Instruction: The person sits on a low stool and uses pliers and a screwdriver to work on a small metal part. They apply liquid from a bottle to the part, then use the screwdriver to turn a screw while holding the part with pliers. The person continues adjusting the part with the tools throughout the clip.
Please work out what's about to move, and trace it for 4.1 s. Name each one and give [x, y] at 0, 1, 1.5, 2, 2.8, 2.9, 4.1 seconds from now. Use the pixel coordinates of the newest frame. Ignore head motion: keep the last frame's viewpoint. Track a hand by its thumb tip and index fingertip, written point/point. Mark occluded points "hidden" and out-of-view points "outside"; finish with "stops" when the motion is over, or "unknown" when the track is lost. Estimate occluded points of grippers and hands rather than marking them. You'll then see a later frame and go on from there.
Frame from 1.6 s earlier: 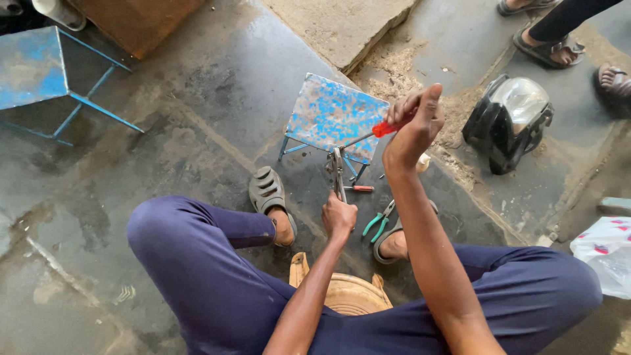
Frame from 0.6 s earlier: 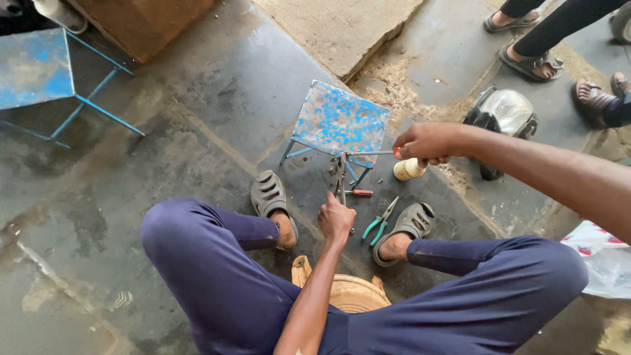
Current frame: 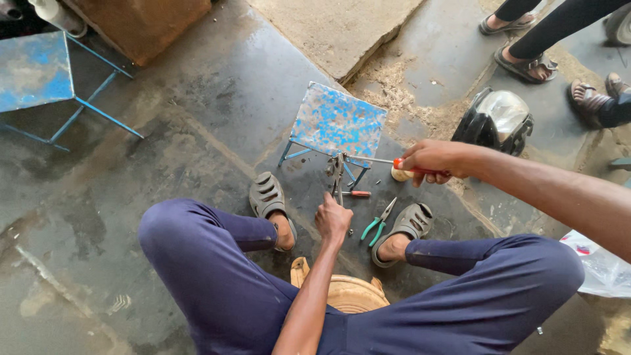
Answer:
right hand: [400, 164]/[399, 161] [409, 169]/[415, 165] [407, 174]/[406, 178] [405, 172]/[408, 181] [410, 167]/[410, 181] [413, 167]/[411, 180] [410, 173]/[418, 165]

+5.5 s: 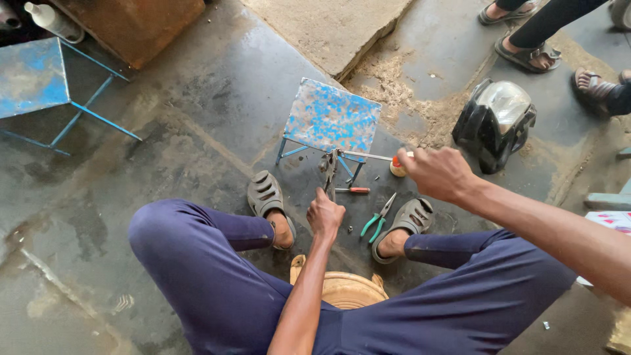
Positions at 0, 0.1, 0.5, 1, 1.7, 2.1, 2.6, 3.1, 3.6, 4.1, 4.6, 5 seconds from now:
right hand: [414, 171]/[407, 153] [415, 170]/[404, 151] [410, 173]/[404, 157] [403, 170]/[404, 169] [404, 177]/[407, 166] [402, 183]/[402, 178] [408, 177]/[409, 167] stops

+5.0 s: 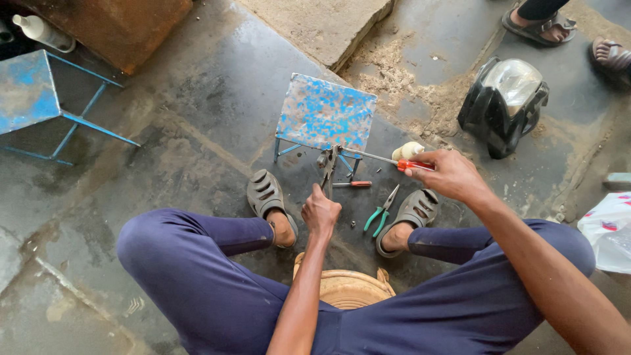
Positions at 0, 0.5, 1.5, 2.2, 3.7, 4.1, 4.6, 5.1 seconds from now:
large red-handled screwdriver: [396, 164] [393, 158] [391, 172] [391, 161] [390, 148] stops
right hand: [407, 173]/[411, 160] [415, 161]/[407, 150] [402, 182]/[398, 172] [408, 170]/[407, 156] [415, 153]/[412, 134] [417, 153]/[411, 143] [413, 154]/[412, 137] [415, 146]/[416, 131]

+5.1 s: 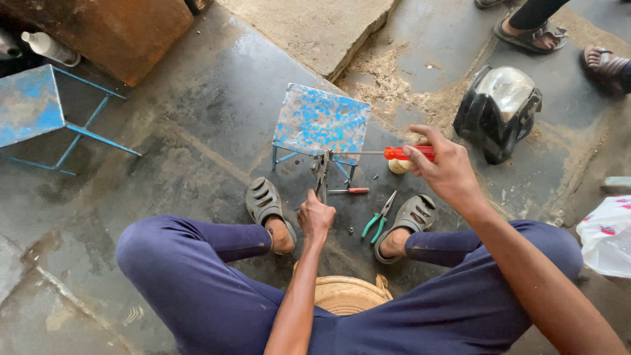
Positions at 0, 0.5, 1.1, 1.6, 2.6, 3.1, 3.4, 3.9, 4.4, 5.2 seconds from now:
large red-handled screwdriver: [385, 153] [386, 152] [388, 150] [392, 150] [402, 138] [403, 139] [406, 138] [415, 143] [416, 143] [359, 121]
steel pliers with red grip: [322, 177] [322, 178] [322, 178] [323, 177] [317, 178] [312, 176] [313, 143] [309, 169] [280, 123] [288, 126]
small metal lever part: [321, 158] [321, 158] [322, 158] [323, 158] [312, 152] [300, 148] [308, 116] stops
left hand: [320, 205]/[316, 199] [320, 204]/[316, 199] [321, 204]/[316, 199] [321, 204]/[317, 199] [321, 200]/[320, 197] [331, 188]/[325, 189] [325, 162]/[315, 159] [317, 172]/[310, 176] [286, 137]/[267, 123] [325, 153]/[327, 139]
right hand: [407, 152]/[409, 137] [405, 154]/[409, 135] [407, 155]/[414, 138] [413, 150]/[414, 138] [427, 139]/[431, 128] [428, 138]/[432, 128] [429, 136]/[433, 126] [439, 140]/[443, 129] [439, 141]/[444, 131] [374, 130]/[382, 129]

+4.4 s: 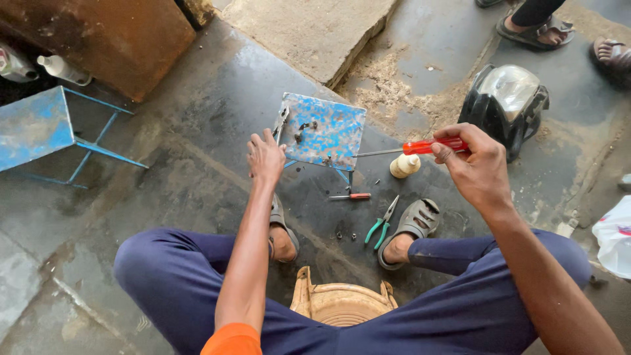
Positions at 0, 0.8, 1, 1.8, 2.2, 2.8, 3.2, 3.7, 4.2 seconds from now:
large red-handled screwdriver: [408, 149] [356, 127] [351, 131] [347, 129] [343, 122] [348, 128] stops
small metal screw with bushing: [326, 160] [326, 160] [327, 160] [333, 153] [327, 149] [330, 140] stops
stained beige rag: hidden hidden hidden hidden hidden hidden hidden [336, 201] [363, 194]
left hand: [286, 145]/[267, 132] [324, 160]/[326, 146] [328, 165]/[330, 150] [337, 158]/[331, 155] [324, 151]/[319, 153] [271, 297]/[305, 247] [275, 288]/[303, 229] [347, 232]/[349, 201] [355, 210]/[361, 207]
right hand: [434, 145]/[439, 135] [371, 136]/[380, 134] [359, 147]/[370, 143] [344, 159]/[340, 150] [334, 151]/[334, 143] [348, 134]/[347, 124] [385, 147]/[387, 134] [361, 208]/[353, 184] [395, 194]/[386, 185]

